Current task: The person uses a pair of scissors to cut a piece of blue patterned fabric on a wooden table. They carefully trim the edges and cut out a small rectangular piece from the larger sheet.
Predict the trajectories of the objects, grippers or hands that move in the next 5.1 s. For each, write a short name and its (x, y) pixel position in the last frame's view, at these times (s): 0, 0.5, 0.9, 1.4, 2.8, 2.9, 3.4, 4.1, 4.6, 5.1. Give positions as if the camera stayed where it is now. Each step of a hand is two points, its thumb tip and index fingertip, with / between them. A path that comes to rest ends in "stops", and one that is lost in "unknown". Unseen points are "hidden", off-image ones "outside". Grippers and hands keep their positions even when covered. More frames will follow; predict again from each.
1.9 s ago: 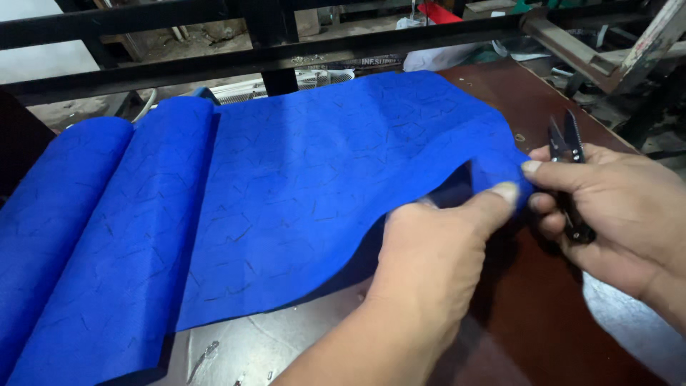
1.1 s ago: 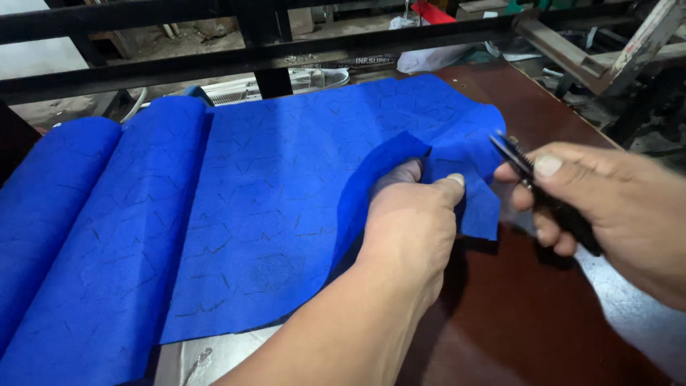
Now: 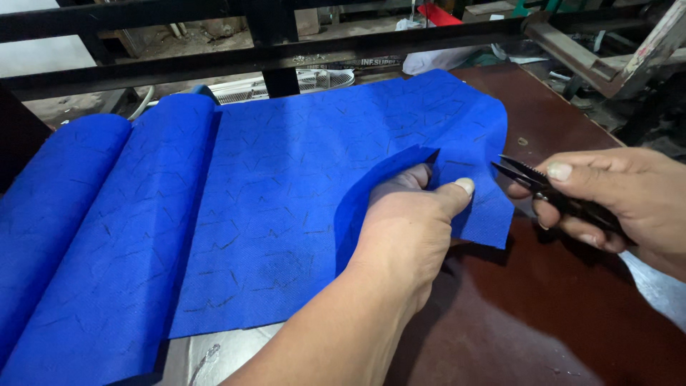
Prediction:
black thread snips: (555, 197) (573, 185) (561, 193) (577, 185) (568, 182) (567, 179) (564, 194) (542, 179) (541, 181) (536, 184)
small blue fabric piece: (476, 202) (479, 200) (479, 202) (481, 200) (477, 199) (477, 199) (478, 200) (484, 206) (489, 207) (490, 209)
left hand: (474, 183)/(481, 170) (474, 178)/(481, 165) (475, 180)/(485, 164) (474, 179)/(482, 176) (478, 189)/(482, 167) (478, 189)/(486, 170) (479, 185)/(488, 165) (485, 195)/(495, 175) (489, 195)/(496, 177) (491, 195)/(496, 176)
right hand: (549, 168)/(510, 191) (562, 158)/(525, 188) (548, 166)/(516, 204) (559, 158)/(531, 200) (545, 149)/(514, 195) (550, 146)/(514, 190) (542, 163)/(514, 208) (521, 154)/(504, 193) (523, 160)/(507, 200) (521, 168)/(509, 201)

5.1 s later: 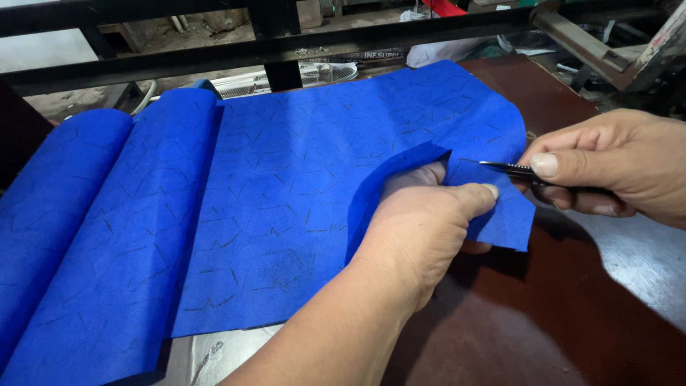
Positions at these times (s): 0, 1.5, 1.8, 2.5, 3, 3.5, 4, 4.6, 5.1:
black thread snips: (544, 178) (544, 177) (542, 176) (536, 173) (535, 175) (538, 173) (538, 171) (529, 170) (529, 173)
left hand: (498, 189)/(503, 169) (497, 187)/(504, 175) (484, 171)/(496, 171) (495, 175)/(508, 180) (494, 175)/(511, 178) (494, 175)/(509, 178) (485, 166)/(500, 185) (489, 171)/(505, 186) (490, 171)/(505, 185)
right hand: (529, 162)/(516, 195) (526, 162)/(517, 199) (528, 161)/(525, 196) (522, 160)/(522, 200) (519, 160)/(517, 203) (523, 161)/(520, 196) (523, 159)/(522, 195) (512, 156)/(516, 200) (511, 161)/(518, 201)

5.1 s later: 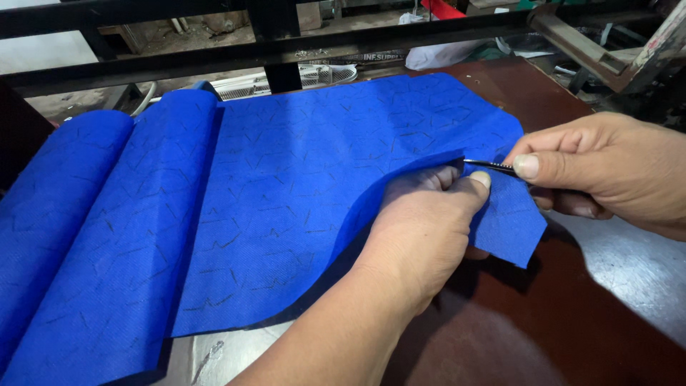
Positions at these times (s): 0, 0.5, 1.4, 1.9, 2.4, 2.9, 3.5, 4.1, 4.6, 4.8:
black thread snips: (527, 174) (545, 190) (594, 187) (622, 185) (513, 147) (455, 169) (475, 160) (463, 174) (517, 155) (529, 159)
small blue fabric piece: (504, 214) (516, 223) (667, 228) (448, 190) (382, 192) (391, 211) (400, 190) (394, 192) (415, 167) (436, 165)
left hand: (488, 172)/(503, 186) (504, 192)/(522, 186) (665, 223)/(599, 205) (435, 205)/(432, 208) (360, 188)/(369, 188) (366, 220)/(382, 212) (382, 190)/(366, 206) (374, 196)/(350, 209) (398, 170)/(378, 175) (416, 171)/(393, 174)
right hand: (510, 163)/(516, 202) (526, 167)/(545, 214) (558, 199)/(550, 248) (592, 196)/(587, 187) (482, 162)/(473, 155) (422, 184)/(418, 170) (434, 177)/(440, 163) (430, 193)/(432, 183) (473, 170)/(476, 153) (487, 177)/(488, 163)

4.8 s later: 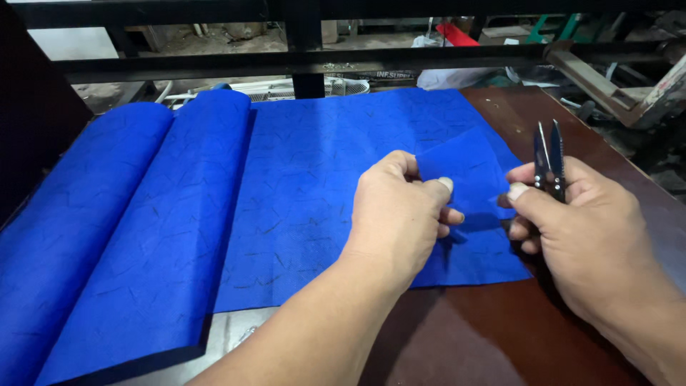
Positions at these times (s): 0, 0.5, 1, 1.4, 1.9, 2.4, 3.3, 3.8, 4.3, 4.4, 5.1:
black thread snips: (551, 180) (554, 189) (532, 194) (526, 196) (513, 199) (515, 202) (503, 204) (514, 205) (505, 205) (504, 205) (494, 196)
small blue fabric piece: (463, 179) (458, 186) (441, 170) (442, 170) (438, 164) (434, 164) (435, 164) (436, 164) stops
left hand: (444, 183)/(424, 184) (444, 186)/(420, 192) (437, 181)/(406, 160) (440, 181)/(428, 170) (436, 176)/(388, 160) (431, 175)/(384, 160) (427, 167)/(408, 163) (433, 172)/(414, 166) (433, 174)/(423, 173) (434, 176)/(424, 174) (435, 169)/(407, 155)
right hand: (510, 194)/(511, 181) (567, 168)/(525, 165) (532, 184)/(508, 174) (526, 189)/(503, 176) (513, 182)/(481, 194) (515, 191)/(483, 189) (505, 194)/(471, 204) (517, 186)/(481, 198) (505, 192)/(471, 208) (504, 192)/(470, 209) (494, 180)/(490, 231)

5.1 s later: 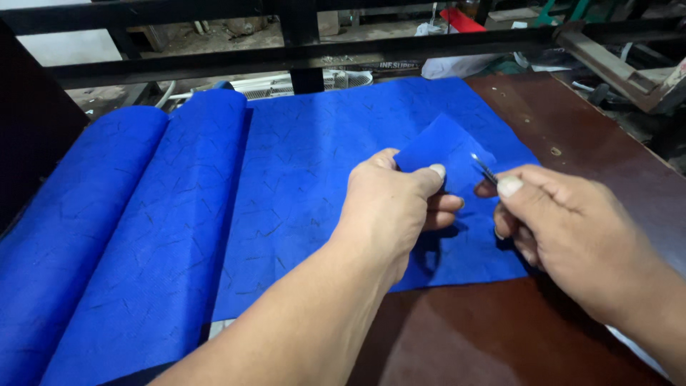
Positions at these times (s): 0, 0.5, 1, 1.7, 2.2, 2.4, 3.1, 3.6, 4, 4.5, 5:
black thread snips: (504, 193) (501, 181) (513, 183) (507, 183) (512, 176) stops
small blue fabric piece: (446, 158) (445, 144) (446, 145) (447, 149) stops
left hand: (439, 166)/(410, 151) (440, 155)/(428, 149) (441, 160)/(431, 154) (446, 163)/(420, 140) (456, 165)/(439, 153) (455, 165)/(428, 146) (457, 165)/(441, 155) stops
right hand: (503, 177)/(499, 230) (504, 172)/(482, 207) (512, 165)/(482, 185) (507, 166)/(479, 197) (511, 164)/(484, 187) (515, 160)/(487, 183) (510, 158)/(485, 187) (511, 161)/(485, 188) stops

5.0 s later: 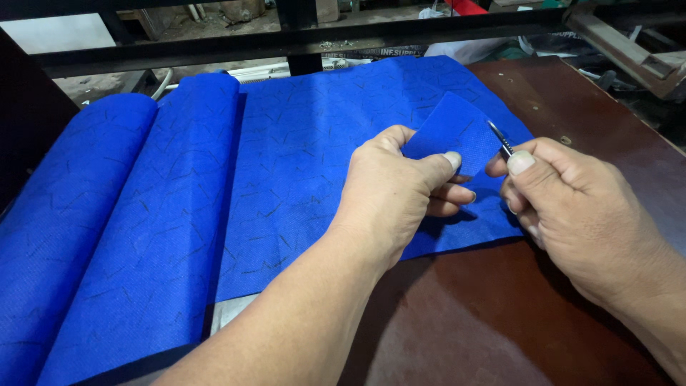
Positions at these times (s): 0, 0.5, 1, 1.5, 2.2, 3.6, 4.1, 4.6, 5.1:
black thread snips: (516, 165) (518, 162) (518, 161) (519, 162) (520, 161) (547, 157) (530, 178) (515, 163) (515, 160)
small blue fabric piece: (453, 136) (459, 138) (461, 140) (464, 143) (469, 151) (479, 181) (445, 133) (453, 137) (460, 144)
left hand: (460, 155)/(443, 145) (466, 160)/(428, 131) (466, 160)/(426, 132) (468, 165)/(449, 146) (470, 173)/(456, 154) (468, 197)/(475, 169) (445, 145)/(402, 128) (456, 148)/(431, 134) (461, 152)/(429, 133)
right hand: (513, 152)/(488, 179) (514, 149)/(513, 203) (514, 149)/(515, 198) (514, 149)/(514, 203) (514, 149)/(515, 198) (510, 173)/(511, 151) (535, 147)/(487, 158) (515, 149)/(506, 193) (511, 149)/(505, 191)

